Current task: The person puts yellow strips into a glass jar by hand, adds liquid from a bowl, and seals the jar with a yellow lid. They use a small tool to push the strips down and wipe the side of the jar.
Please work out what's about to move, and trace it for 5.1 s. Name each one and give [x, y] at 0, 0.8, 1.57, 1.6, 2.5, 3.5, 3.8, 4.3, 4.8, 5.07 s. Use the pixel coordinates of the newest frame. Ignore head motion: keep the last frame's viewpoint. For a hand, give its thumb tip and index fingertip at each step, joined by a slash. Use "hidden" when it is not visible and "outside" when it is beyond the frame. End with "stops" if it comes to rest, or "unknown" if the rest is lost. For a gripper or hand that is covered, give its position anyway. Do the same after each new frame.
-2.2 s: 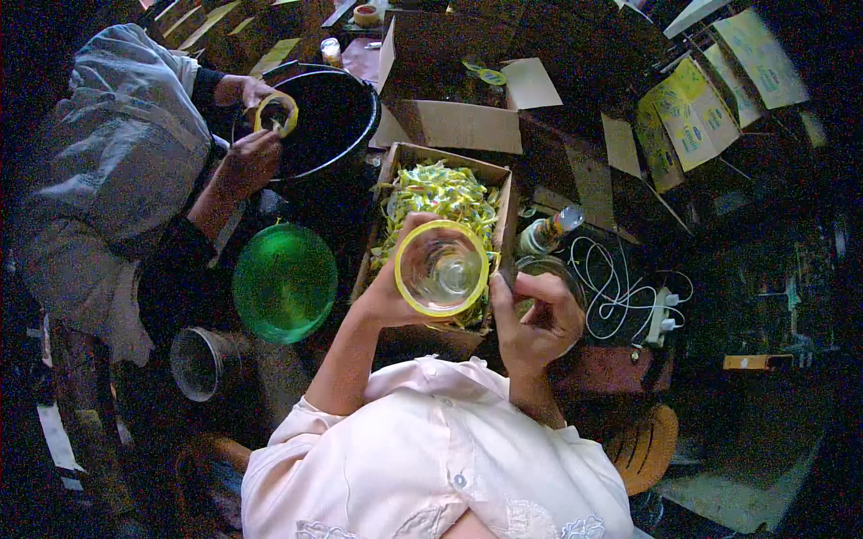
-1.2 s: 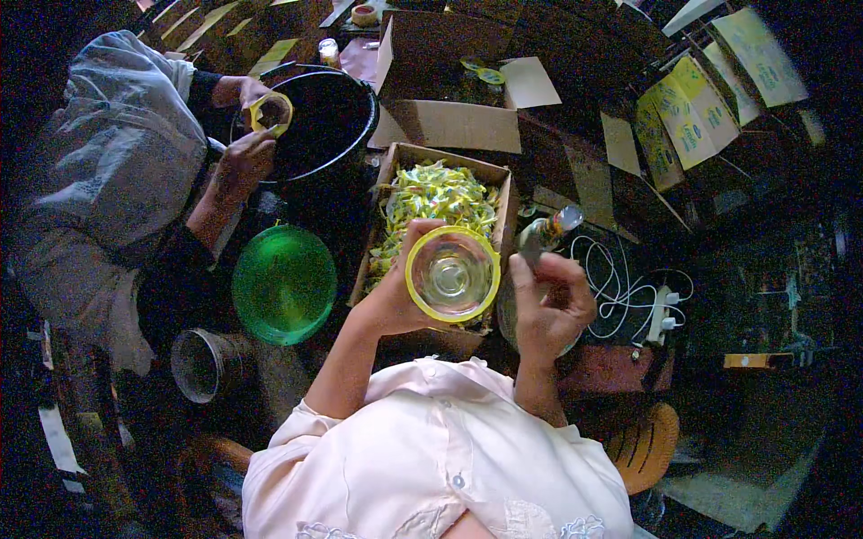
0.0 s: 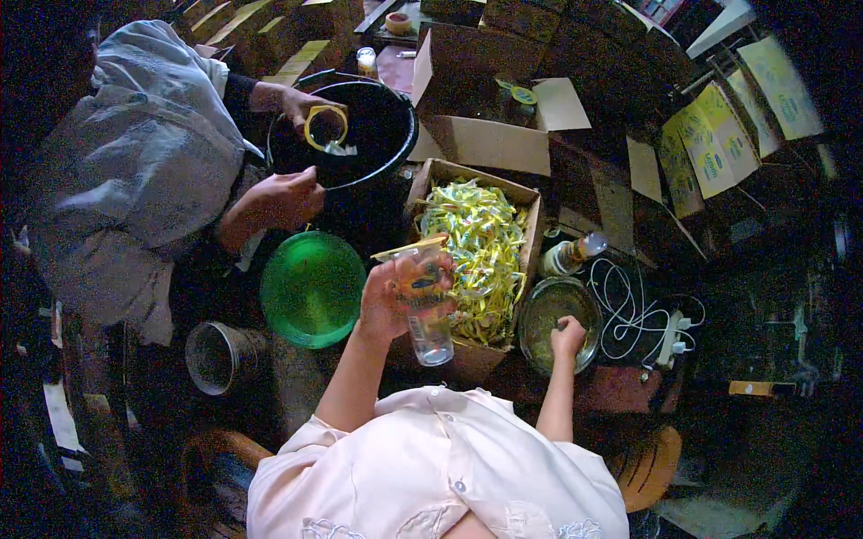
clear plastic cup with printed label: [425, 299] [426, 289] [434, 268] [434, 267] [465, 272] [494, 286] [464, 283] [463, 275] [473, 275] [465, 274]
small metal blade: [558, 327] [552, 330] [561, 326] [562, 325] [511, 292] [544, 284] [573, 273] [546, 329] [561, 336] [570, 321]
left hand: [381, 258]/[437, 241] [434, 299]/[439, 233] [426, 274]/[432, 224] [425, 273]/[430, 224] [496, 312]/[452, 237] [509, 336]/[488, 236] [492, 332]/[459, 231] [478, 303]/[456, 241] [480, 300]/[463, 245] [484, 303]/[453, 242]
right hand: [557, 331]/[561, 325] [549, 338]/[557, 331] [559, 328]/[567, 315] [556, 327]/[564, 314] [497, 294]/[512, 289] [531, 294]/[547, 285] [562, 282]/[573, 278] [543, 338]/[548, 326] [556, 343]/[572, 314] [562, 338]/[578, 307]

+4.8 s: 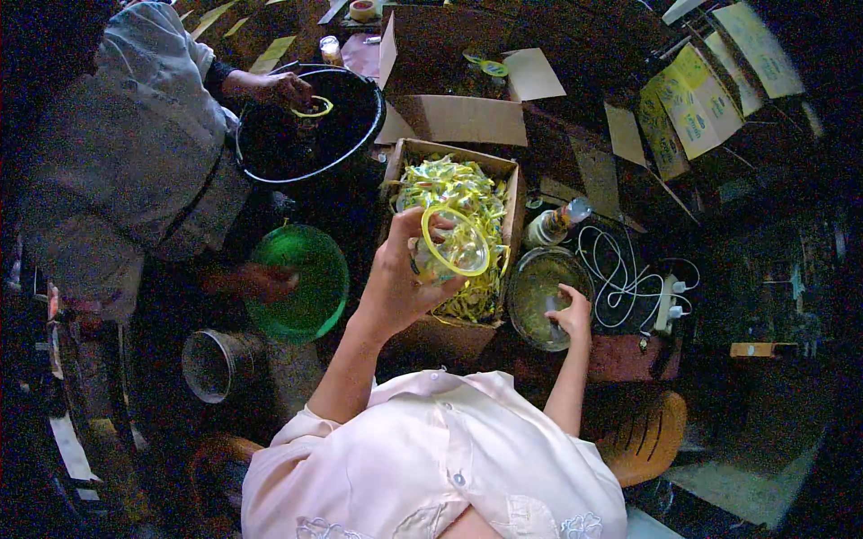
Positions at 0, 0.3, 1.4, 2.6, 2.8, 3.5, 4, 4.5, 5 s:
clear plastic cup with printed label: [449, 247] [439, 247] [446, 260] [608, 194] [597, 202] hidden hidden [570, 216] [570, 216]
small metal blade: [553, 307] [561, 290] [549, 313] [560, 320] [559, 319] [549, 313] [559, 319] [575, 320] [579, 316]
left hand: [459, 273]/[435, 217] [464, 275]/[424, 214] [442, 223]/[451, 220] [578, 178]/[580, 154] [585, 187]/[590, 169] [547, 211]/[561, 197] [599, 229]/[621, 207] [526, 288]/[532, 282] [543, 298]/[545, 286]
right hand: [548, 315]/[562, 284] [554, 308]/[568, 275] [546, 319]/[563, 293] [554, 330]/[566, 306] [553, 330]/[566, 307] [544, 320]/[555, 296] [548, 324]/[563, 301] [568, 326]/[585, 307] [573, 322]/[589, 301]

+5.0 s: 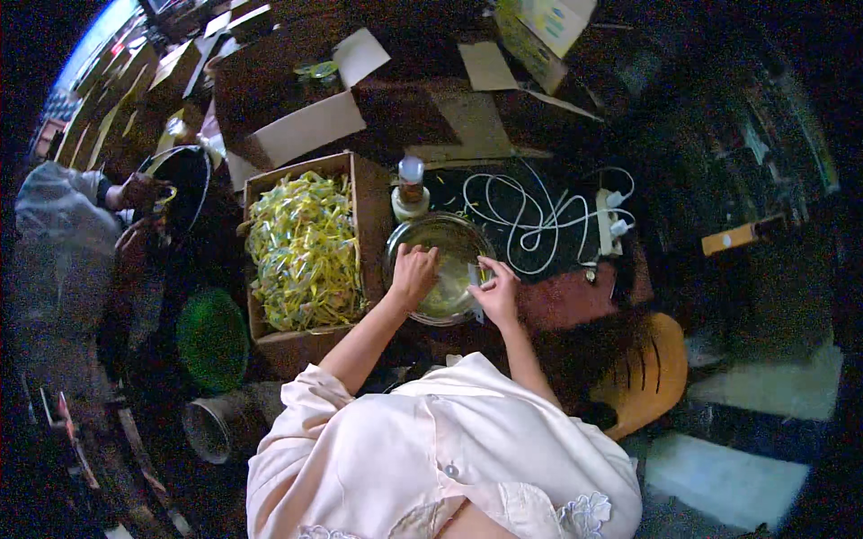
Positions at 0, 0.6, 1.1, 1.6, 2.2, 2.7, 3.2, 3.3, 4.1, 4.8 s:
small metal blade: [475, 278] [468, 270] [451, 281] [450, 285] [454, 291] [453, 289] [438, 263] [422, 250] hidden hidden
plastic cup with yellow Lemon lid: hidden hidden hidden hidden hidden [301, 110] [254, 104] [251, 142] [354, 288] [411, 318]
left hand: [435, 271]/[432, 258] [423, 282]/[432, 253] [323, 196]/[309, 169] [295, 118]/[282, 118] [322, 121]/[311, 128] [292, 94]/[306, 104] [223, 102]/[249, 85] [214, 137]/[246, 115] [320, 266]/[345, 247] [405, 294]/[376, 274]
right hand: [471, 286]/[481, 257] [462, 282]/[466, 247] [454, 289]/[457, 253] [445, 295]/[455, 262] [447, 298]/[457, 269] [447, 300]/[458, 265] [439, 267]/[448, 229] [422, 263]/[443, 219] [439, 271]/[435, 226] [423, 283]/[426, 246]

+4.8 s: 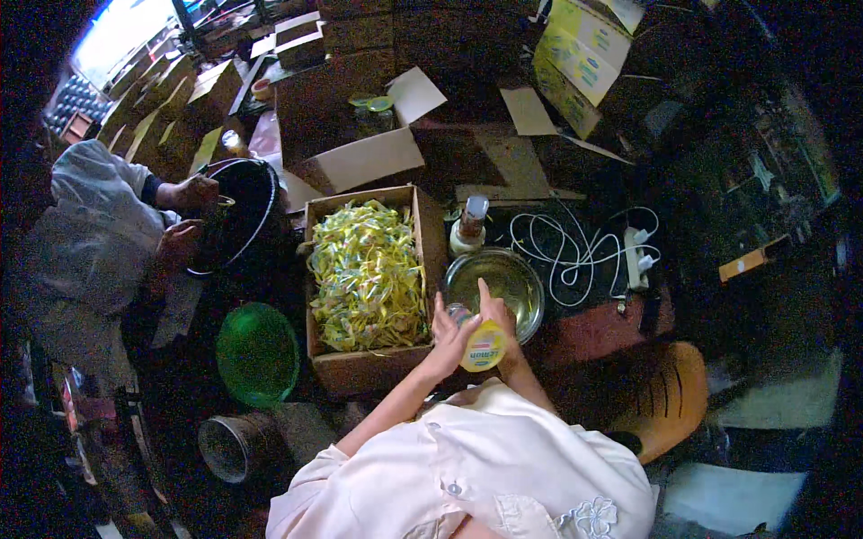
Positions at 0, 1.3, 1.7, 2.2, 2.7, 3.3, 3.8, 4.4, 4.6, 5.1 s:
small metal blade: hidden [493, 312] [482, 276] [489, 277] [493, 297] [516, 308] [513, 302] [500, 300] [492, 289] [403, 259]
plastic cup with yellow Lemon lid: [476, 340] [293, 310] [312, 292] [315, 293] [318, 279] [328, 272] stops
left hand: [475, 316]/[440, 299] [321, 323]/[289, 294] [343, 305]/[307, 275] [342, 300]/[310, 273] [349, 289]/[316, 264] [352, 283]/[321, 253] [362, 289]/[326, 255] [358, 282]/[326, 252] stops
right hand: [478, 311]/[482, 277] [489, 294]/[493, 291] [487, 265]/[492, 259] [485, 281]/[487, 276] [491, 279]/[492, 280] [509, 308]/[510, 268] [509, 308]/[511, 281] [494, 307]/[496, 283] [489, 294]/[489, 274] [414, 269]/[410, 254]

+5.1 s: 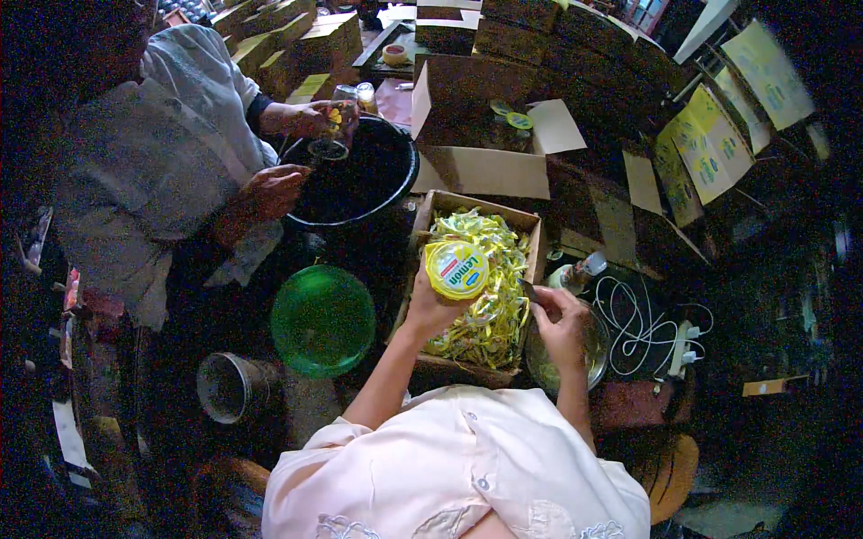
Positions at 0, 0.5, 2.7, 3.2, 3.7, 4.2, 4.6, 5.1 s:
small metal blade: [530, 291] [496, 259] [486, 262] [476, 268] [487, 256] [477, 253] [464, 255] [457, 252]
right hand: [536, 304]/[539, 289] [509, 280]/[507, 251] [510, 282]/[500, 256] [504, 284]/[488, 260] [511, 272]/[497, 242] [505, 272]/[494, 252] [492, 274]/[479, 255] [488, 270]/[472, 252]

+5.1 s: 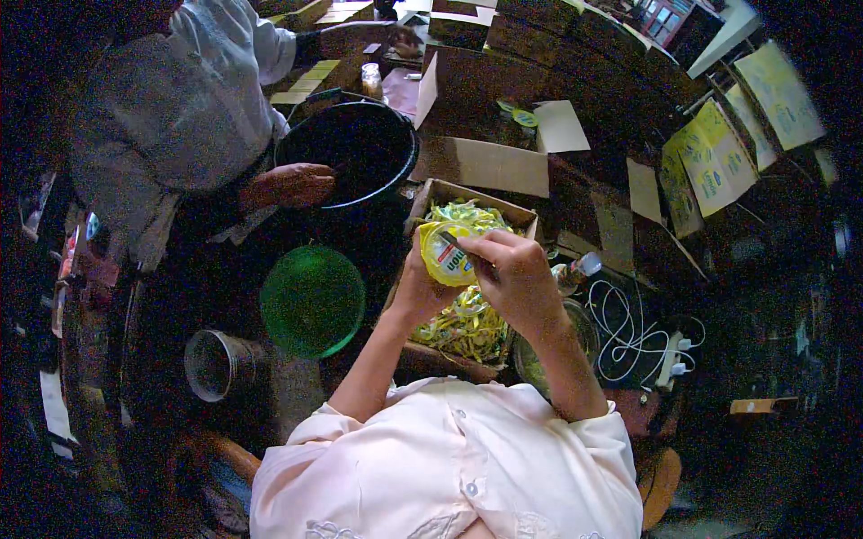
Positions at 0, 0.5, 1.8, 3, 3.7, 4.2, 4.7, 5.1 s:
small metal blade: [449, 239] [447, 240] [467, 255] [444, 266] [440, 266] [450, 268] [498, 262] [551, 302]
plastic cup with yellow Lemon lid: [449, 253] [448, 254] [444, 245] [452, 275] [453, 275] [451, 268] [444, 261] [418, 222]
left hand: [473, 282]/[451, 230] [466, 273]/[446, 236] [464, 263]/[440, 224] [462, 309]/[467, 257] [463, 312]/[470, 257] [463, 303]/[468, 252] [462, 295]/[460, 243] [445, 249]/[430, 209]
right hand: [480, 260]/[465, 240] [476, 263]/[461, 242] [498, 276]/[482, 261] [487, 281]/[459, 268] [481, 281]/[453, 270] [487, 279]/[469, 271] [530, 274]/[510, 265] [563, 316]/[561, 299]

